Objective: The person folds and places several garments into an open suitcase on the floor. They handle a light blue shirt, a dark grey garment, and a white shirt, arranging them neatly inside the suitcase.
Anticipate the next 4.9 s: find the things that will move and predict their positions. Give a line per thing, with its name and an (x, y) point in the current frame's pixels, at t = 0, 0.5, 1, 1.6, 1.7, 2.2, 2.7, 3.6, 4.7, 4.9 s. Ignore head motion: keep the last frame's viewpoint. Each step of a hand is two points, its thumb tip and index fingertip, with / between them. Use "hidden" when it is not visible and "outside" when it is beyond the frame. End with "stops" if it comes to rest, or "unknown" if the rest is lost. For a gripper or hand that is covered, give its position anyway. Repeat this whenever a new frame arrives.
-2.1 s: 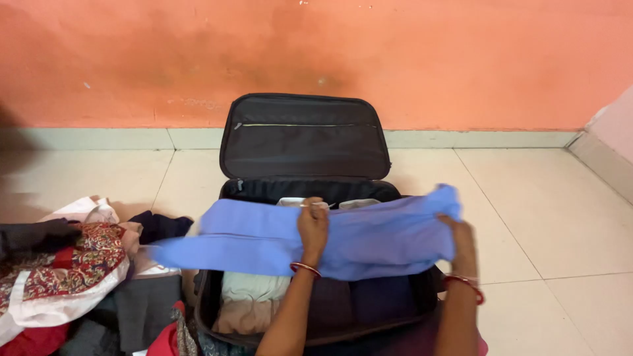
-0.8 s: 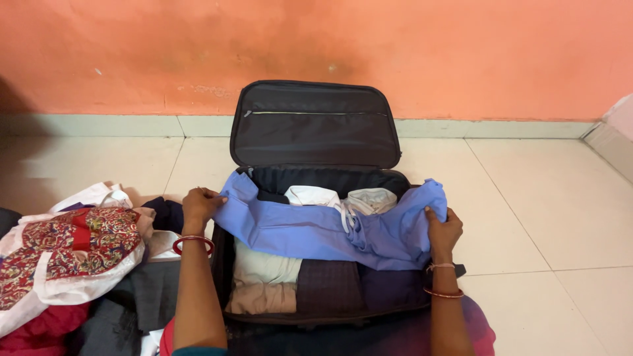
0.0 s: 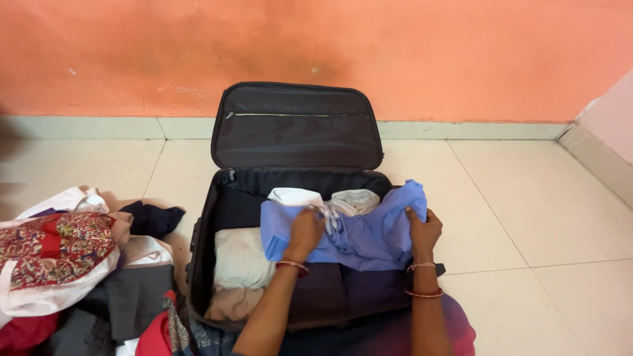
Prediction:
light blue garment: (346, 235) (344, 237) (317, 220) (307, 241) (300, 241) (284, 243) (313, 217) (287, 234) (300, 236) (299, 235)
left hand: (325, 218)/(320, 209) (284, 231)/(259, 228) (214, 208)/(192, 199) (232, 221)/(213, 214) (233, 220)/(214, 214) (232, 220)/(215, 217) (264, 221)/(265, 220) (272, 214)/(258, 224) (281, 210)/(277, 208) (278, 204)/(257, 190)
right hand: (408, 208)/(414, 208) (408, 210)/(412, 212) (412, 200)/(409, 202) (376, 202)/(388, 201) (360, 199)/(374, 196) (324, 215)/(341, 206) (355, 207)/(365, 194) (281, 258)/(288, 229) (316, 229)/(322, 224) (314, 236)/(319, 222)

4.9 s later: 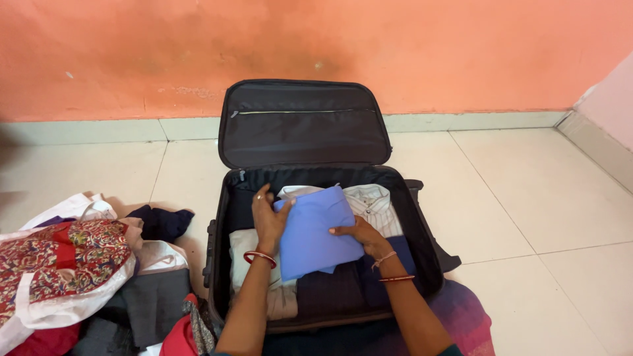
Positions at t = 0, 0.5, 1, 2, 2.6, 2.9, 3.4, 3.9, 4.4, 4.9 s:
light blue garment: (315, 232) (309, 247) (306, 248) (308, 248) (322, 219) (319, 220) (324, 217) (324, 218) (331, 218) (316, 194)
left hand: (293, 202)/(271, 189) (314, 193)/(308, 197) (297, 186)/(296, 191) (281, 185)/(280, 190) (287, 201)/(295, 218) (297, 208)/(298, 222) (301, 213)/(301, 223) (301, 215)/(301, 227) (307, 219)/(305, 224) (285, 205)/(284, 196)
right hand: (332, 233)/(334, 219) (317, 244)/(315, 231) (317, 247)/(315, 234) (318, 244)/(317, 230) (341, 217)/(358, 200) (329, 247)/(327, 229) (331, 249)/(334, 233) (333, 251)/(337, 238) (354, 215)/(364, 214) (337, 205)/(332, 202)

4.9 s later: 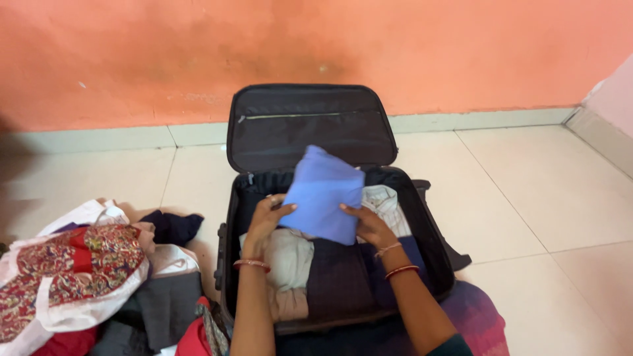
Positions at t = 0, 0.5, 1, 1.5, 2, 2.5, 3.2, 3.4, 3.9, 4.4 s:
light blue garment: (323, 196) (277, 206) (275, 204) (259, 219) stops
royal blue leggings: hidden hidden hidden hidden hidden hidden outside outside outside (213, 300)
left hand: (293, 208)/(291, 198) (259, 218)/(249, 202) (281, 217)/(271, 198) (277, 221)/(269, 201) (275, 217)/(268, 202) (273, 216)/(261, 200) (272, 260)/(259, 239) (264, 284)/(257, 269) outside (201, 258)/(191, 250)
right hand: (345, 207)/(339, 203) (294, 217)/(295, 218) (284, 218)/(280, 203) (282, 232)/(280, 214) (270, 259)/(272, 222) (283, 236)/(280, 216) (282, 281)/(276, 254) (276, 281)/(270, 271) (275, 277)/(271, 274) (283, 257)/(278, 247)

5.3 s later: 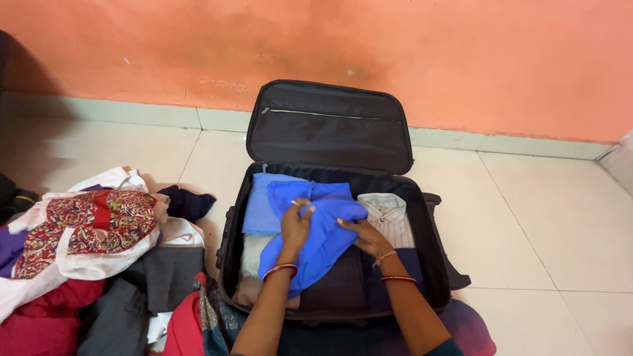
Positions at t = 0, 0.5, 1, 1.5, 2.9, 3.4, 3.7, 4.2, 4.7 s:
royal blue leggings: (316, 227) (327, 227) (319, 220) (316, 215) (308, 216) (306, 215) (309, 218) (351, 223) (360, 233)
left hand: (313, 208)/(309, 203) (266, 198)/(258, 196) (364, 243)/(354, 212) (335, 217)/(329, 210) (338, 215)/(327, 209) (324, 210)/(320, 210) (333, 216)/(330, 202) (338, 216)/(340, 208) (345, 226)/(348, 219)
right hand: (341, 221)/(341, 211) (395, 206)/(391, 202) (371, 210)/(366, 207) (358, 217)/(356, 208) (339, 222)/(342, 222) (334, 225)/(335, 216) (347, 212)/(340, 209) (425, 211)/(419, 206) (449, 217)/(442, 210)

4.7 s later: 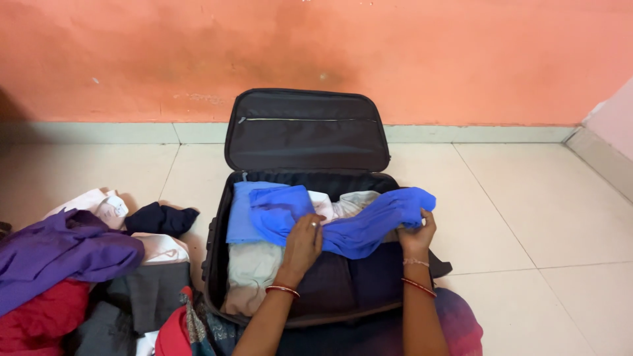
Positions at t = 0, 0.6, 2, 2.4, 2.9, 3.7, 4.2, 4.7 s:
royal blue leggings: (336, 232) (337, 225) (300, 220) (295, 219) (305, 217) (336, 224) (335, 217) (336, 187)
left hand: (321, 227)/(323, 220) (347, 260)/(356, 242) (337, 228)/(336, 226) (341, 230)/(342, 228) (353, 249)/(342, 234) (287, 211)/(289, 183) (305, 209)/(312, 180) (262, 189)/(266, 171)
right hand: (423, 210)/(416, 204) (427, 209)/(421, 201) (351, 223)/(359, 205) (337, 239)/(335, 219) (418, 207)/(422, 203) (421, 208)/(425, 205) (416, 208)/(420, 205) (431, 205)/(434, 204)

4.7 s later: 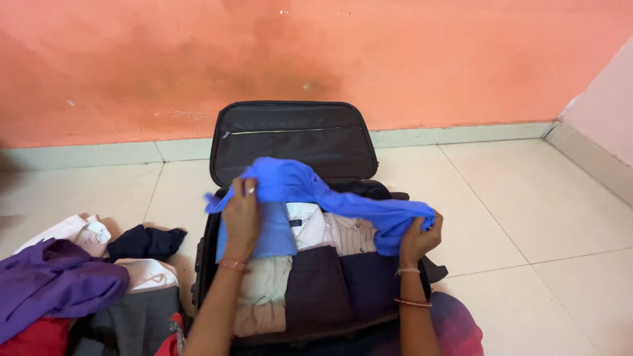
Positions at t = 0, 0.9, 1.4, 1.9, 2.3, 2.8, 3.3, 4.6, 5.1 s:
royal blue leggings: (326, 198) (327, 197) (321, 254) (323, 244) (323, 233) (321, 237) (320, 182) (326, 270) (347, 260)
left hand: (251, 204)/(253, 184) (267, 206)/(270, 197) (321, 272)/(307, 254) (323, 257)/(326, 244) (296, 245)/(297, 236) (279, 258)/(273, 253) (188, 193)/(196, 177) (194, 291)/(199, 279) (247, 225)/(235, 207)
right hand: (423, 211)/(426, 210) (421, 204)/(413, 214) (418, 209)/(409, 206) (426, 210)/(417, 207) (435, 210)/(423, 208) (436, 210)/(426, 207) (459, 183)/(462, 180) (475, 223)/(476, 221) (465, 216)/(469, 211)

